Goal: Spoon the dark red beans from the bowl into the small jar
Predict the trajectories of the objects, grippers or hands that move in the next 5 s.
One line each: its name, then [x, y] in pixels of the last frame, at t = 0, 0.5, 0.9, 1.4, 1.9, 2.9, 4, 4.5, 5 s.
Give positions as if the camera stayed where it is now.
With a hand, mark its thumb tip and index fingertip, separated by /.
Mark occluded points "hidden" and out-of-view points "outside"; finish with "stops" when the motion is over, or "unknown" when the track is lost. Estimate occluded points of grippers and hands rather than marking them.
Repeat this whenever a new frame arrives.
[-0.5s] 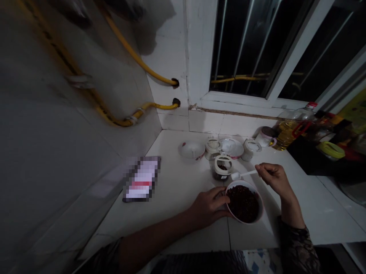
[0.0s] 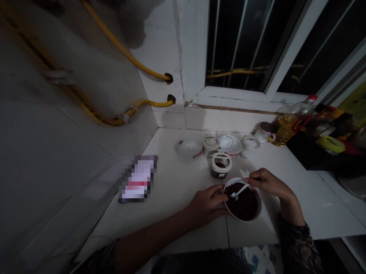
small white plastic spoon: [241, 190] [241, 191] [243, 189] [240, 171] [233, 164] [242, 185] [241, 182] [240, 172] [231, 165]
right hand: [242, 183]/[253, 191] [243, 183]/[253, 191] [247, 176]/[258, 185] [248, 164]/[256, 173] [243, 165]/[244, 169] [247, 172]/[258, 181] [245, 168]/[252, 178] [247, 160]/[251, 171] [239, 164]/[239, 170]

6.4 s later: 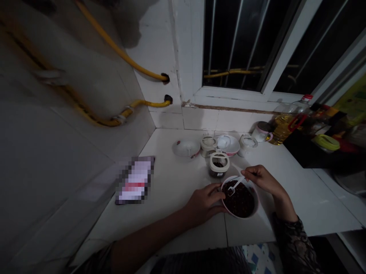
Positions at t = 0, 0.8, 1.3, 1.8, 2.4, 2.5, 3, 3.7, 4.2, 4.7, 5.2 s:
small white plastic spoon: [236, 185] [238, 169] [229, 163] [235, 180] [235, 183] [235, 183] [237, 181] [233, 157] [242, 173] [235, 183] [235, 184]
right hand: [240, 173]/[250, 182] [245, 159]/[251, 170] [238, 163]/[239, 170] [242, 171]/[253, 180] [238, 172]/[248, 181] [240, 171]/[248, 180] [242, 167]/[250, 178] [244, 153]/[244, 164] [253, 163]/[261, 176] [238, 176]/[251, 183] [239, 173]/[249, 183]

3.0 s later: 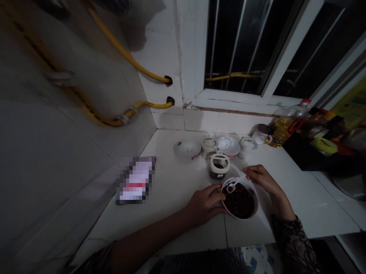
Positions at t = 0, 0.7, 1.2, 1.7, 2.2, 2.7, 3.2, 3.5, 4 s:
small white plastic spoon: [237, 183] [233, 159] [242, 174] [236, 185] [235, 185] [239, 181] [238, 178] [236, 160] [243, 172]
right hand: [242, 169]/[249, 180] [244, 155]/[244, 165] [253, 165]/[260, 177] [238, 177]/[251, 185] [240, 174]/[249, 185] [245, 169]/[254, 181] [245, 165]/[251, 178] [248, 155]/[248, 168] [252, 162]/[259, 175]

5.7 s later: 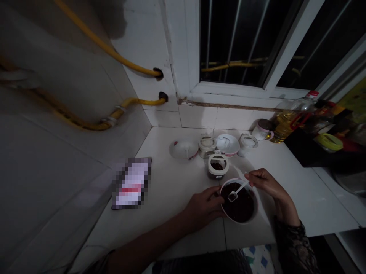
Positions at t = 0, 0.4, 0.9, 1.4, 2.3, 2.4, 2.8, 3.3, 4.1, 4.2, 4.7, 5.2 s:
small white plastic spoon: [239, 189] [238, 187] [233, 161] [242, 175] [237, 187] [237, 185] [238, 184] [239, 178] [240, 174] [240, 181] [234, 189] [238, 189]
right hand: [243, 176]/[253, 186] [244, 173]/[253, 183] [244, 160]/[244, 169] [251, 166]/[258, 178] [242, 176]/[251, 186] [243, 175]/[251, 185] [243, 173]/[253, 183] [245, 166]/[252, 178] [250, 166]/[257, 178] [247, 171]/[259, 181] [236, 182]/[246, 191] [241, 179]/[251, 189]

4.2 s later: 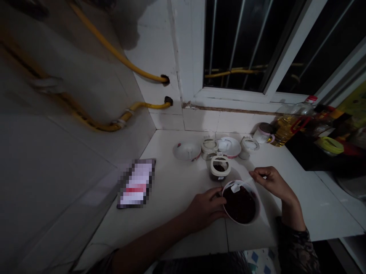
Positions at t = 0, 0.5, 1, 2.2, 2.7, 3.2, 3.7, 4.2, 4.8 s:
small white plastic spoon: [242, 183] [236, 190] [240, 190] [235, 160] [244, 172] [238, 188] [238, 188] [239, 187] [241, 184]
right hand: [248, 172]/[261, 183] [238, 183]/[248, 192] [243, 181]/[252, 191] [247, 160]/[246, 170] [256, 167]/[261, 180] [241, 179]/[253, 189] [243, 177]/[254, 186] [245, 175]/[256, 185] [248, 172]/[257, 182]

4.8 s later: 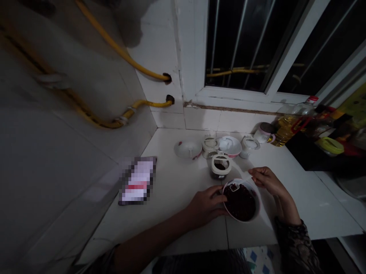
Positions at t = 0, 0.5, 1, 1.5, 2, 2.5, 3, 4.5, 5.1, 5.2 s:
small white plastic spoon: [241, 182] [240, 161] [235, 164] [235, 162] [236, 167] [236, 187] [237, 188] [239, 183] [231, 164] [228, 166]
right hand: [248, 170]/[257, 181] [250, 155]/[253, 167] [246, 163]/[247, 173] [247, 157]/[248, 170] [248, 165]/[250, 175] [238, 179]/[247, 188] [241, 177]/[250, 187] [245, 172]/[253, 181] [239, 164]/[240, 172] [237, 167]/[239, 174]

